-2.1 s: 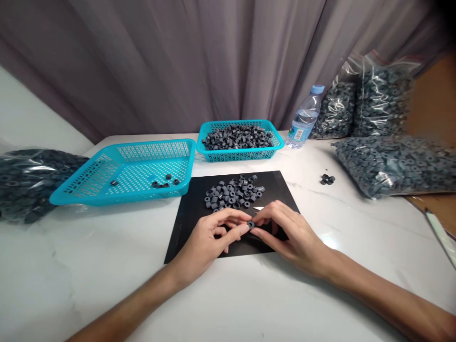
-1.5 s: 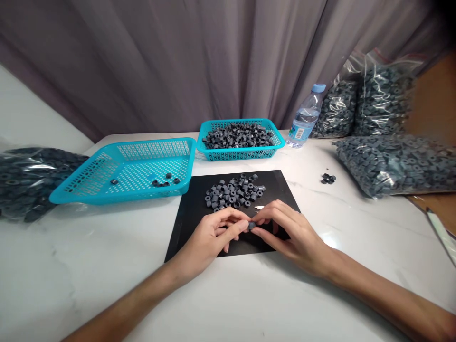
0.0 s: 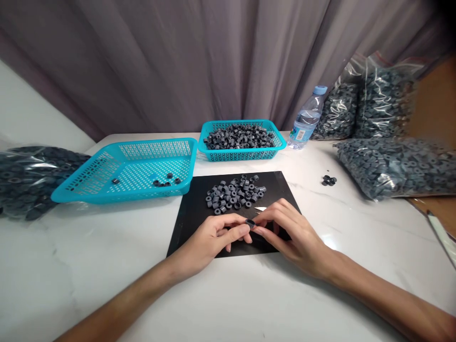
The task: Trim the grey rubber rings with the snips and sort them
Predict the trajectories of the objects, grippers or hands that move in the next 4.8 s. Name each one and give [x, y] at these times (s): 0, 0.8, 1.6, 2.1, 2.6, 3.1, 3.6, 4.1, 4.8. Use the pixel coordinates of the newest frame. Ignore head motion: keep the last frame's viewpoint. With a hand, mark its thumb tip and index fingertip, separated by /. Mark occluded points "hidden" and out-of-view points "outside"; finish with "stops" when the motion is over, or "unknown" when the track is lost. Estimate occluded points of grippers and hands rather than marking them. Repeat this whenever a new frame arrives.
grey rubber ring: [250, 223] [250, 224] [244, 218] [238, 216] [184, 176] [178, 177] hidden hidden [178, 173]
grey rubber ring: hidden hidden hidden hidden hidden [246, 206] [246, 206] [248, 215] [243, 215]
left hand: [252, 227]/[254, 238] [249, 225]/[254, 229] [245, 220]/[248, 219] [236, 219]/[239, 216] [187, 179]/[188, 177] [179, 176]/[178, 182] [178, 183]/[172, 191] [188, 180]/[187, 186] [240, 217]/[242, 213]
right hand: [260, 231]/[256, 226] [259, 231]/[255, 225] [263, 223]/[257, 221] [264, 223]/[258, 222] [261, 229]/[254, 229] [258, 230]/[247, 221] [259, 227]/[247, 212] [263, 223]/[249, 221] [262, 230]/[247, 221]

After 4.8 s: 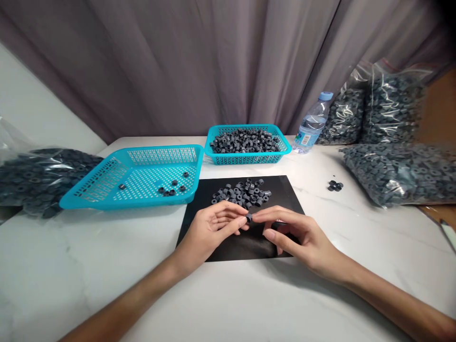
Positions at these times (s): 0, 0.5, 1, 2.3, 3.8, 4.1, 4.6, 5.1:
grey rubber ring: [249, 218] [257, 227] [255, 230] [251, 223] stops
pink-handled thread snips: [279, 221] [279, 221] [281, 218] [281, 212] [268, 226] stops
left hand: [246, 219]/[248, 216] [258, 236]/[260, 228] [258, 237]/[259, 229] [254, 227]/[256, 224] [257, 230]/[257, 223] [256, 231]/[256, 224] stops
right hand: [268, 234]/[254, 224] [266, 234]/[259, 225] [274, 223]/[272, 208] [284, 216]/[266, 215] [272, 233]/[255, 217] stops

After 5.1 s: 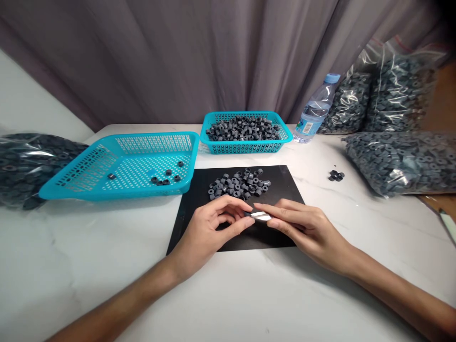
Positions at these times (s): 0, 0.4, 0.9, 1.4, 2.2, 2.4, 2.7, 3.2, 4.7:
pink-handled thread snips: [268, 218] [268, 217] [267, 217] [267, 217] [267, 219] [267, 218] [269, 215] [269, 217] [271, 203]
right hand: [273, 223]/[255, 204] [272, 222]/[256, 203] [272, 225]/[255, 204] [272, 226]/[255, 205] [271, 227]/[254, 206] [273, 226]/[254, 206] [275, 222]/[257, 206] [273, 224]/[257, 205] [277, 210]/[264, 196]

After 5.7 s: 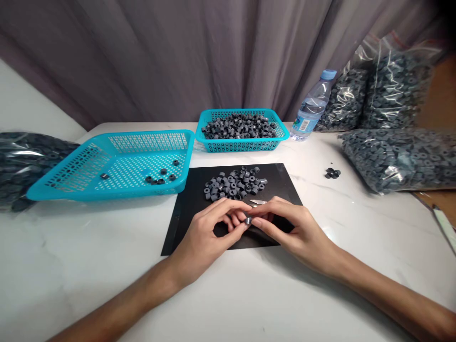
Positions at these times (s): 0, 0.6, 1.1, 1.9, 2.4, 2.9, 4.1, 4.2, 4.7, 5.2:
grey rubber ring: [248, 220] hidden hidden [332, 168] [329, 168] hidden hidden hidden hidden hidden
grey rubber ring: hidden hidden [214, 202] [214, 198] [216, 196] [219, 198] [256, 224] [256, 225] [256, 225] [311, 173]
pink-handled thread snips: [265, 204] [275, 207] [272, 206] stops
left hand: [246, 224]/[251, 214] [220, 199]/[218, 192] [220, 204]/[207, 200] [214, 201]/[209, 199] [217, 199]/[214, 199] [219, 201]/[221, 202] [253, 229]/[244, 218] [254, 229]/[245, 218] [255, 231]/[246, 221] [219, 206]/[208, 202]
right hand: [258, 223]/[250, 217] [271, 210]/[265, 208] [322, 161]/[322, 157] [335, 167]/[335, 168] [333, 165]/[337, 171] [323, 161]/[331, 173] [266, 233]/[264, 224] [266, 231]/[263, 225] [267, 231]/[263, 228] [317, 177]/[315, 179]

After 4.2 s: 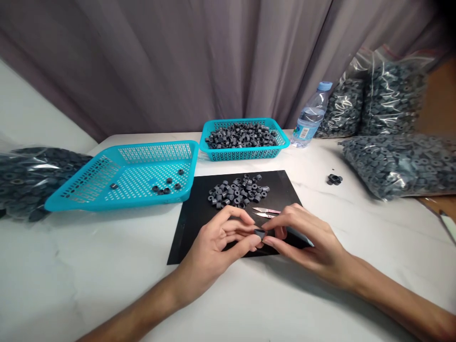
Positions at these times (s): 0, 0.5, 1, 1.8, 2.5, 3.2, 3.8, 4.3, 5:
grey rubber ring: [260, 234] [260, 234] [313, 181] [330, 182] [338, 184] stops
grey rubber ring: hidden hidden [223, 213] [224, 212] [253, 222] [260, 230] stops
left hand: [258, 238]/[250, 227] [260, 240]/[251, 229] [224, 214]/[213, 210] [226, 216]/[225, 214] [251, 226]/[250, 219] [257, 227]/[267, 229] [264, 233]/[274, 239] [259, 227]/[263, 230] [260, 229]/[277, 235]
right hand: [271, 240]/[267, 234] [272, 239]/[267, 236] [320, 184]/[318, 186] [330, 186]/[342, 186] [267, 236]/[268, 224] [269, 238]/[267, 230] [267, 239]/[267, 230] [269, 235]/[264, 229] [266, 238]/[260, 228]

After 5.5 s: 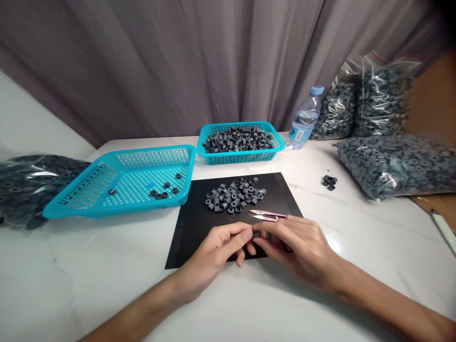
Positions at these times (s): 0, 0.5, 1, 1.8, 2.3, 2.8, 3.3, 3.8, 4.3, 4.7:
pink-handled thread snips: [273, 217] [273, 217] [273, 217] [273, 217] [273, 217] [273, 217] [273, 217] [275, 216] [276, 213] [273, 232]
left hand: [255, 229]/[263, 250] [256, 228]/[258, 239] [253, 225]/[255, 247] [253, 223]/[253, 248] [257, 230]/[254, 229] [259, 236]/[260, 225] [257, 237]/[263, 235] [257, 241]/[264, 237] [256, 239]/[261, 236] [253, 234]/[257, 231]
right hand: [262, 241]/[258, 233] [261, 239]/[257, 231] [260, 241]/[255, 228] [265, 237]/[257, 230] [265, 237]/[264, 236] [267, 238]/[267, 238] [268, 239]/[268, 239] [271, 220]/[272, 203] [283, 211]/[280, 219] [279, 232]/[263, 226]

